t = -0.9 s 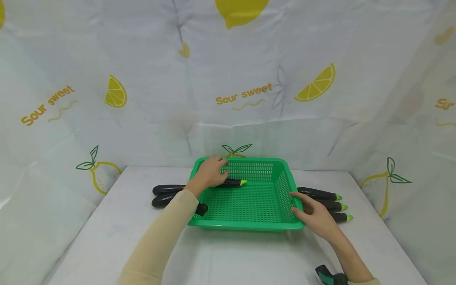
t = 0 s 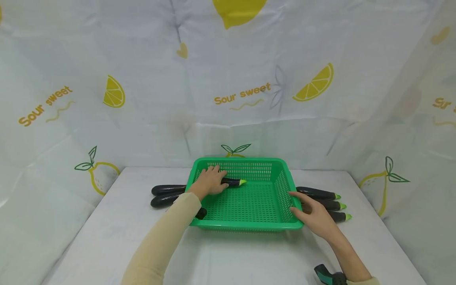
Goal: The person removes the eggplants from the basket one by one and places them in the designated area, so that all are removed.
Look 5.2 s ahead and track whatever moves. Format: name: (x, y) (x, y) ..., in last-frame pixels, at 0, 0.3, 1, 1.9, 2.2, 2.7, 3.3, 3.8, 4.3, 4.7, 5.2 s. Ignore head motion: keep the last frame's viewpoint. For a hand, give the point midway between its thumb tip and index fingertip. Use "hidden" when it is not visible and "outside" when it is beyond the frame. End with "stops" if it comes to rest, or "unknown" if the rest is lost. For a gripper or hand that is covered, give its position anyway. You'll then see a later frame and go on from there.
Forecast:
dark purple eggplant with green stem: (226, 183) (226, 183) (225, 183) (226, 179) (227, 177) (226, 179) (222, 175) (212, 173) (203, 173) (190, 175) (176, 178)
left hand: (233, 179) (232, 181) (229, 182) (229, 179) (230, 178) (228, 179) (223, 176) (212, 174) (202, 174) (190, 177) (176, 179)

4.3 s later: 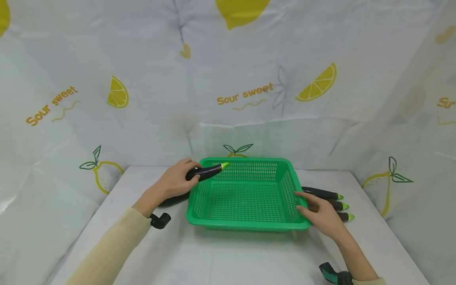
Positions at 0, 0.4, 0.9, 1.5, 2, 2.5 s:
dark purple eggplant with green stem: (206, 173) (193, 174) (179, 177) (172, 182) (176, 195) (176, 203)
left hand: (205, 174) (193, 176) (179, 178) (170, 185) (176, 195) (179, 203)

